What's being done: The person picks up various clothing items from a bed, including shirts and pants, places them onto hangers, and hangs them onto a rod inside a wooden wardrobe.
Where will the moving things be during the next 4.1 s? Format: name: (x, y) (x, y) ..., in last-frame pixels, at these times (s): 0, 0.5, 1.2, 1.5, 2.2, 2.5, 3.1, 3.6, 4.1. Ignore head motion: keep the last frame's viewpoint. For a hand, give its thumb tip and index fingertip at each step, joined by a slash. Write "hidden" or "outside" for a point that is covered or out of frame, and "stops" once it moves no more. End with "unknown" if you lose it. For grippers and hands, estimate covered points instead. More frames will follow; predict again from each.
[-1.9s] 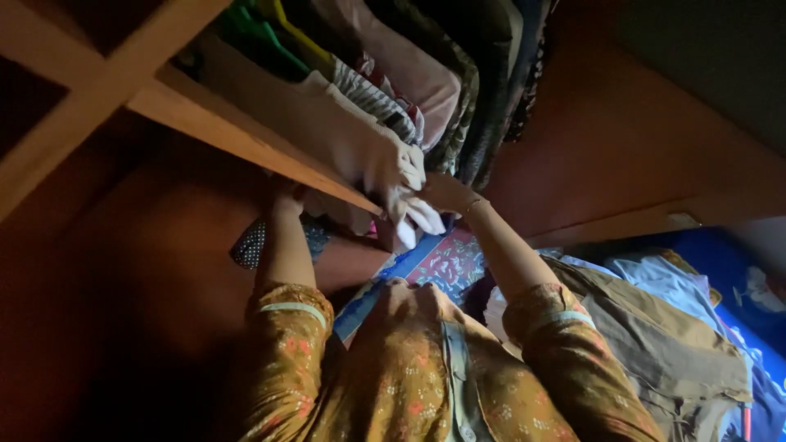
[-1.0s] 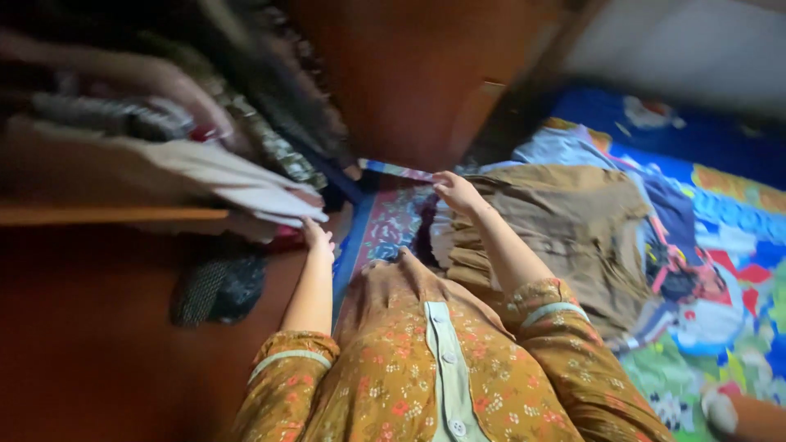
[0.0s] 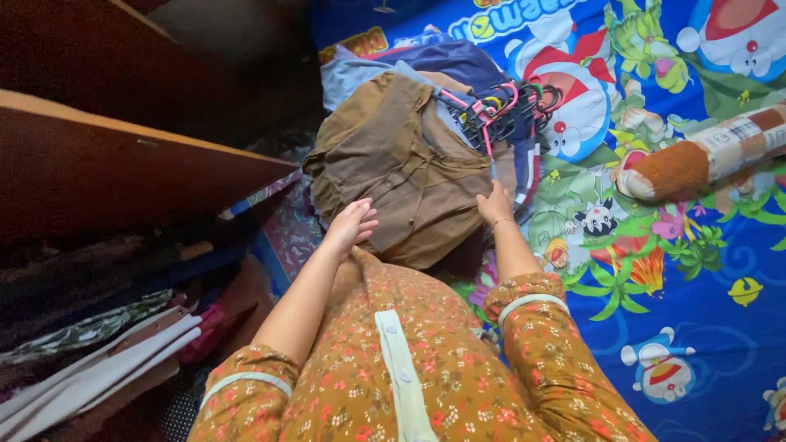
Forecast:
brown blouse on black hanger: (393, 166) (393, 166) (332, 166) (336, 164) (260, 201) (287, 197) (346, 208) (346, 235) (346, 235)
gray dress on pink hanger: (452, 123) (452, 123) (374, 134) (375, 152) (336, 115) (383, 118) (463, 102) (446, 97) (409, 127)
left hand: (364, 205)/(371, 201) (373, 199)/(380, 196) (384, 181)/(383, 175) (351, 174)/(356, 170) (216, 141)/(226, 130) (261, 112)/(268, 99) (397, 170)/(380, 149) (416, 152)/(400, 120) (347, 57)/(361, 64)
right hand: (478, 196)/(495, 178) (468, 185)/(485, 182) (380, 214)/(385, 202) (392, 189)/(395, 194) (385, 107)/(384, 106) (435, 85)/(445, 105) (522, 58)/(516, 68) (452, 90)/(468, 105) (449, 156)/(445, 158)

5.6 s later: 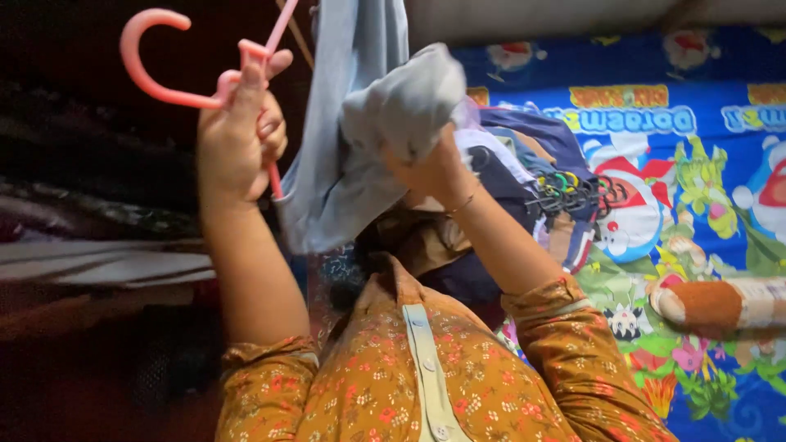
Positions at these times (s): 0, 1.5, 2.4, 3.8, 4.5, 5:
gray dress on pink hanger: (362, 129) (256, 257) (215, 262) (108, 321) (89, 328) (152, 249)
left hand: (246, 59)/(276, 72) (151, 314)/(176, 288) outside outside/(26, 346) outside/(41, 348) (99, 327)/(129, 310)
right hand: (386, 144)/(387, 112) (258, 208)/(266, 198) (237, 173)/(234, 145) (56, 318)/(54, 302) (41, 328)/(17, 327) (224, 235)/(229, 220)

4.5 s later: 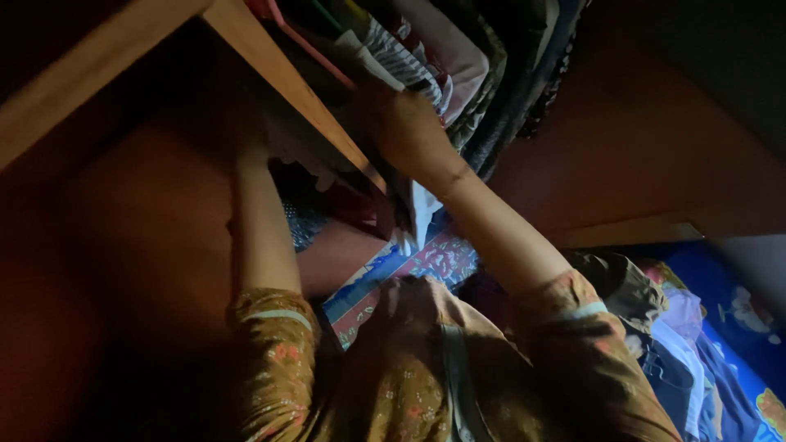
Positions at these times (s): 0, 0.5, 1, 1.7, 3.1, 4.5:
gray dress on pink hanger: (362, 141) (381, 127) (359, 148) (370, 156) (385, 125) (385, 125)
left hand: (228, 85)/(257, 90) (303, 125)/(312, 134) (301, 128)/(307, 132) (298, 105)/(294, 98) (285, 117)/(266, 99) (570, 311)/(579, 306)
right hand: (371, 116)/(365, 100) (433, 177)/(441, 172) (443, 207)/(443, 202) (438, 201)/(441, 179) (473, 148)/(475, 120) (547, 361)/(547, 362)

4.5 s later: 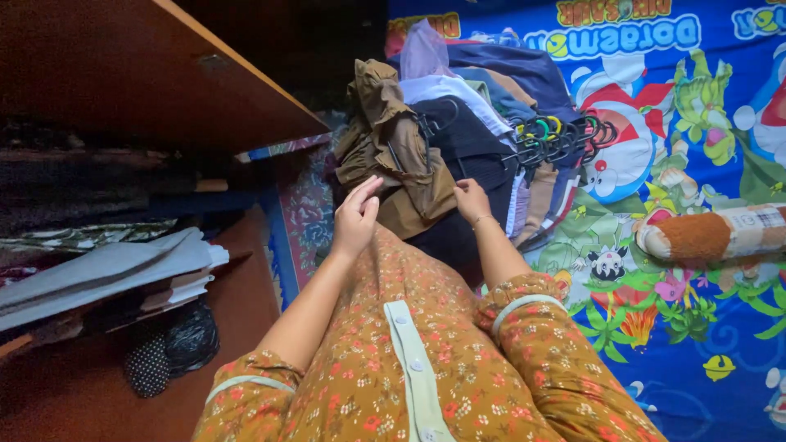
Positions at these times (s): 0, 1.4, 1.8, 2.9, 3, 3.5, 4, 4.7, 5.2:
brown blouse on black hanger: (393, 153) (339, 119) (279, 178) (189, 422) outside outside outside outside outside
left hand: (374, 197)/(378, 179) (328, 180)/(327, 163) (276, 201)/(279, 188) (166, 387)/(184, 374) (148, 416)/(159, 401) outside outside outside outside
right hand: (455, 187)/(460, 183) (359, 150)/(362, 134) (288, 218)/(284, 207) (220, 390)/(202, 382) (214, 407)/(191, 403) outside outside outside outside

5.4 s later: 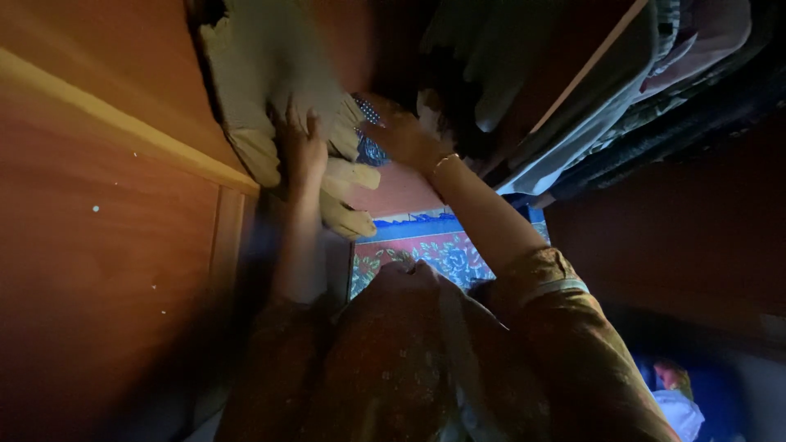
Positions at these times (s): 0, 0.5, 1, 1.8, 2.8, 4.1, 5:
black garment on hanger: (609, 385) (609, 385) (609, 385) (609, 385) (609, 385) (584, 365) (546, 275)
left hand: (316, 109)/(290, 88) (407, 141)/(401, 124) (488, 195)/(486, 175) (596, 370)/(600, 356) (585, 434)/(586, 423) (607, 408)/(625, 397) (564, 264)/(576, 258)
right hand: (359, 131)/(353, 108) (438, 154)/(438, 133) (506, 212)/(502, 199) (583, 384)/(583, 377) outside (569, 398)/(567, 396) (582, 317)/(597, 293)

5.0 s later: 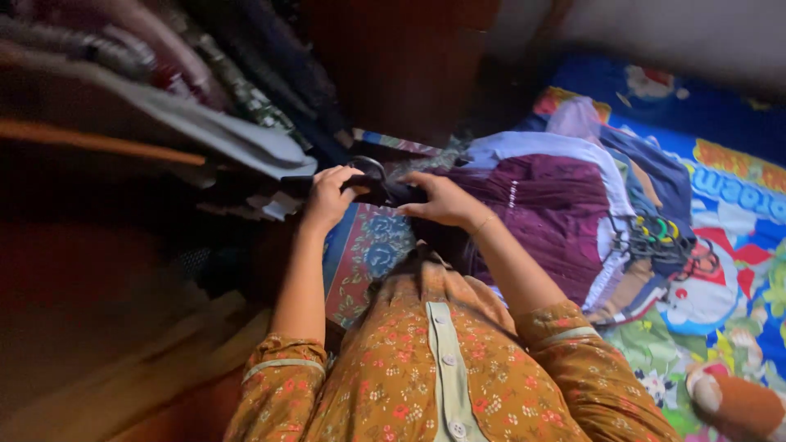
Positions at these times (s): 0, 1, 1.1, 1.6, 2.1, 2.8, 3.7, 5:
black garment on hanger: (387, 194) (93, 256) (72, 283) (29, 302) (57, 324) (87, 357) (87, 357) hidden
left hand: (359, 187)/(360, 174) outside outside outside outside (138, 289)/(134, 268) (403, 232)/(412, 222) (566, 287)/(566, 284)
right hand: (400, 212)/(399, 181) (67, 283)/(66, 268) (13, 305)/(5, 290) outside (76, 436)/(30, 419) (197, 290)/(176, 251) (451, 242)/(456, 219) (564, 306)/(591, 312)

